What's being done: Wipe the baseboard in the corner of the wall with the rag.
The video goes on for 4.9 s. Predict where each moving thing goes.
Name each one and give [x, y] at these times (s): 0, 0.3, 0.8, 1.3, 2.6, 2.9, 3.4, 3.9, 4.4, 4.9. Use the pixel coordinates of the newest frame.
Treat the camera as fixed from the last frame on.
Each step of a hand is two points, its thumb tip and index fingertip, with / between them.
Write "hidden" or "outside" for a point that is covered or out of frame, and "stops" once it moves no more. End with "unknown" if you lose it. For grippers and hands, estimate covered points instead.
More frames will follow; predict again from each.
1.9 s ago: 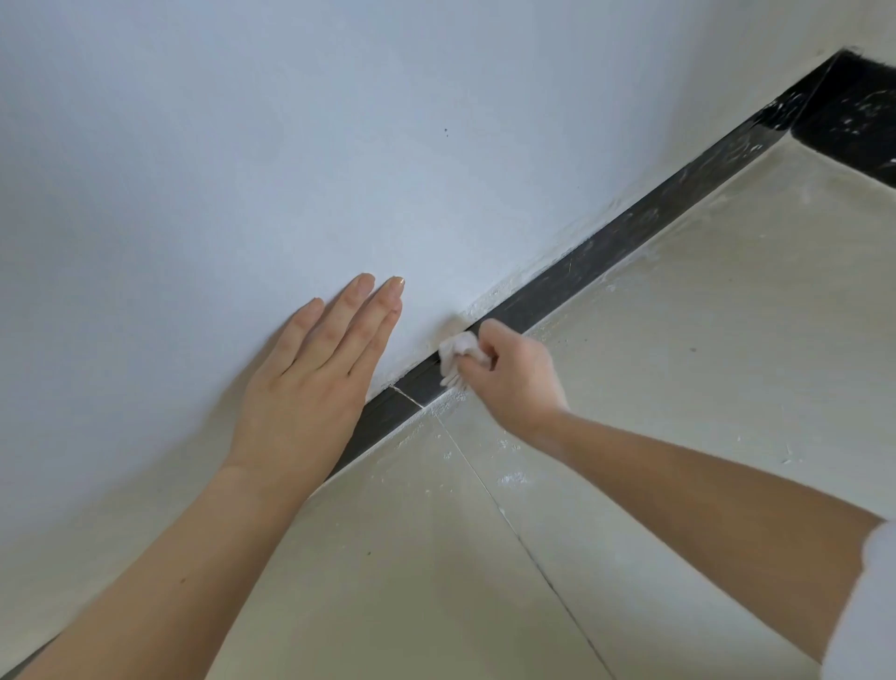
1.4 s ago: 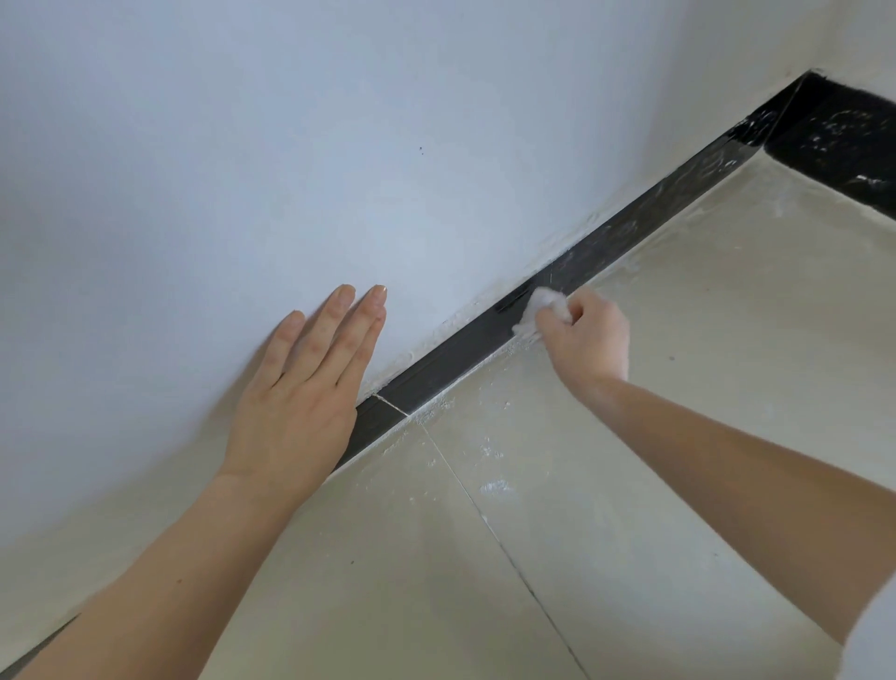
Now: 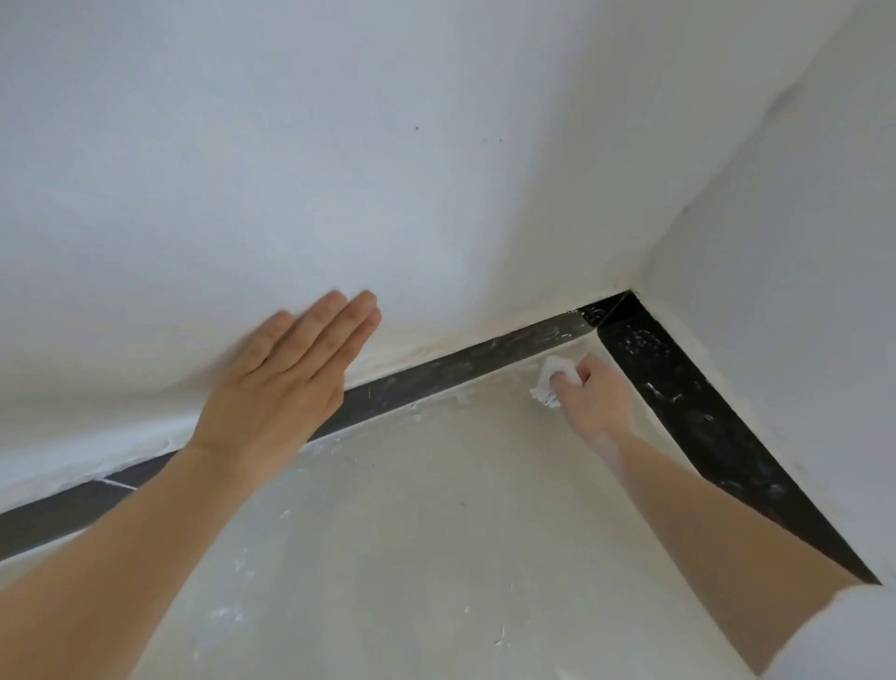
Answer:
white rag: [554, 379] [618, 322] [555, 347] [586, 322] [571, 338] [489, 367] [512, 345] [507, 371] [338, 441] [325, 447]
left hand: [338, 361]/[373, 306] [341, 341]/[376, 298] [343, 341]/[372, 296] [342, 343]/[372, 296] [304, 359]/[379, 303] [315, 362]/[384, 303] [280, 364]/[333, 300] [260, 363]/[338, 305] [261, 370]/[341, 303] [240, 386]/[328, 308]
right hand: [564, 374]/[576, 387] [625, 322]/[633, 330] [552, 351]/[551, 344] [579, 333]/[589, 319] [572, 340]/[578, 339] [495, 364]/[488, 370] [506, 359]/[512, 348] [509, 383]/[514, 377] [350, 452]/[344, 435] [334, 458]/[335, 442]

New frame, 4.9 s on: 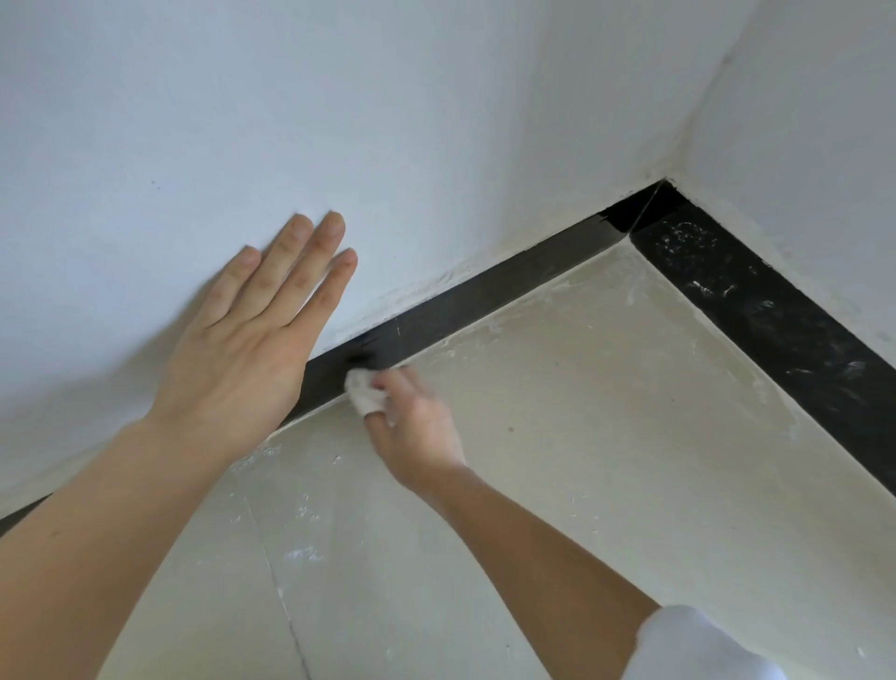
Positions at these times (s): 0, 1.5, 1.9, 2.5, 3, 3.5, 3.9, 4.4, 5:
white rag: [365, 391] [621, 327] [637, 264] [723, 273] [673, 258] [627, 245] [704, 279] [727, 252] [699, 370]
left hand: [267, 328]/[341, 232] [546, 246]/[603, 176] [599, 227]/[625, 167] [612, 216]/[643, 148] [612, 222]/[648, 147] [605, 225]/[638, 154] [608, 223]/[644, 151] [603, 230]/[638, 160] [580, 242]/[613, 174]
right hand: [376, 400]/[374, 386] [636, 352]/[630, 330] [670, 262]/[662, 282] [698, 304]/[680, 308] [700, 265]/[697, 270] [671, 271]/[670, 271] [700, 310]/[698, 307] [714, 286]/[702, 291] [711, 356]/[697, 360]

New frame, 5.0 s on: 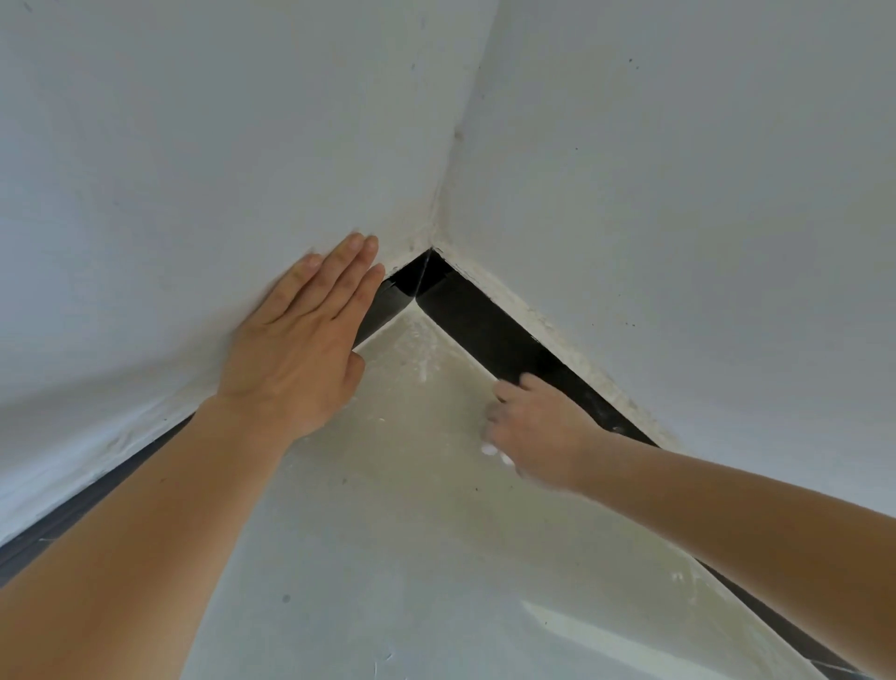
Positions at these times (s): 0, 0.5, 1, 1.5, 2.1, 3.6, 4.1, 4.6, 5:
white rag: [497, 451] [493, 343] [589, 464] [599, 419] [607, 468] outside outside outside [813, 652]
left hand: [340, 339]/[364, 255] [357, 336]/[380, 247] [378, 344]/[389, 251] [510, 424]/[564, 354] [505, 388]/[591, 342] [637, 527]/[695, 452] [656, 544]/[699, 449] [653, 537]/[702, 448] [672, 530]/[704, 449]
right hand: [504, 437]/[495, 438] [498, 376]/[501, 376] [612, 498]/[603, 494] [624, 449]/[624, 453] [605, 540]/[598, 538] outside outside outside [795, 660]/[819, 666]

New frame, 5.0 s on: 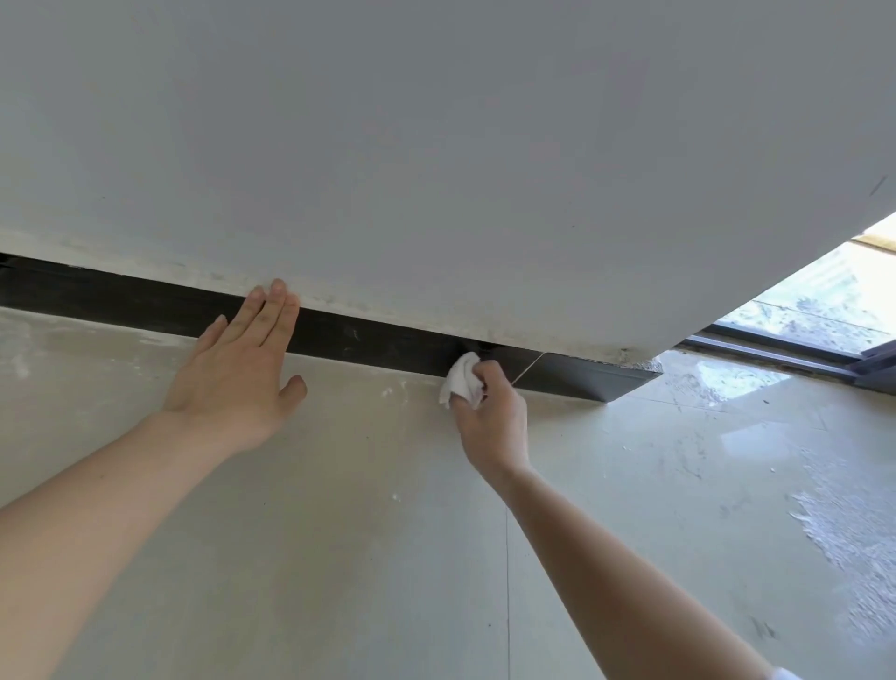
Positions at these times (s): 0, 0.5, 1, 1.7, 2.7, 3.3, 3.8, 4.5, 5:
white rag: [463, 381] [600, 404] [489, 387] [449, 365] [319, 372] [473, 379] [304, 355] [240, 400] [391, 363]
left hand: [305, 362]/[288, 281] [305, 350]/[285, 281] [312, 353]/[289, 281] [299, 341]/[287, 281] [279, 337]/[286, 279] [283, 341]/[286, 281] [264, 341]/[274, 283] [143, 333]/[164, 263] [162, 334]/[168, 259]
right hand: [458, 396]/[467, 388] [590, 407]/[607, 415] [480, 390]/[489, 389] [439, 370]/[452, 371] [340, 385]/[321, 367] [456, 373]/[470, 382] [286, 361]/[304, 364] [265, 408]/[254, 405] [404, 386]/[388, 351]

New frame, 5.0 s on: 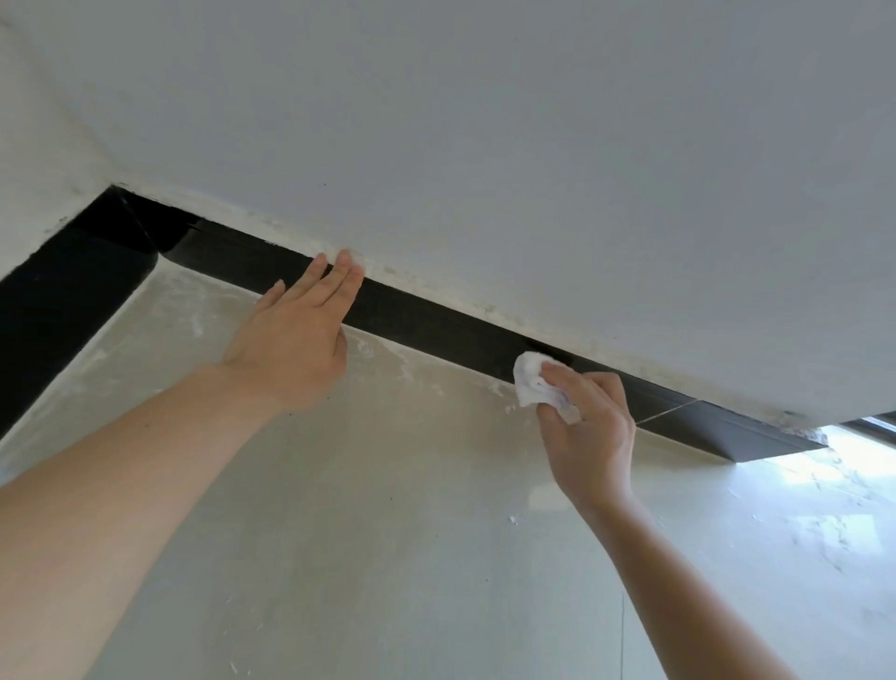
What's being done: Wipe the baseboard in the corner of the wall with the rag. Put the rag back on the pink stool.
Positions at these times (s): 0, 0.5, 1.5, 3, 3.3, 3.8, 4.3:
white rag: [539, 383] [524, 414] [486, 427] hidden hidden hidden hidden
left hand: [337, 318]/[354, 248] [335, 318]/[352, 249] [312, 445]/[324, 374] unknown
right hand: [548, 408]/[540, 370] [536, 417]/[518, 412] [499, 438]/[483, 452] unknown

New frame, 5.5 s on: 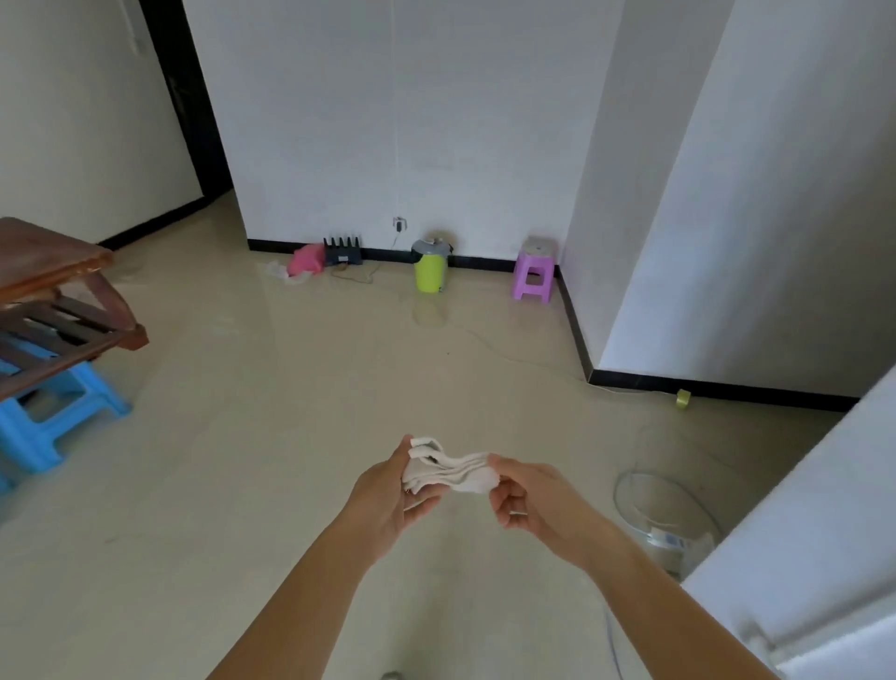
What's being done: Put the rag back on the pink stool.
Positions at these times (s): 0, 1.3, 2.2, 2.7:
white rag: [448, 468] [497, 192] [542, 179] [547, 204]
left hand: [414, 435]/[438, 454] [486, 198]/[487, 199] [522, 187]/[524, 187] [528, 208]/[527, 212]
right hand: [484, 459]/[475, 479] [509, 183]/[505, 186] [547, 175]/[544, 177] [555, 204]/[554, 204]

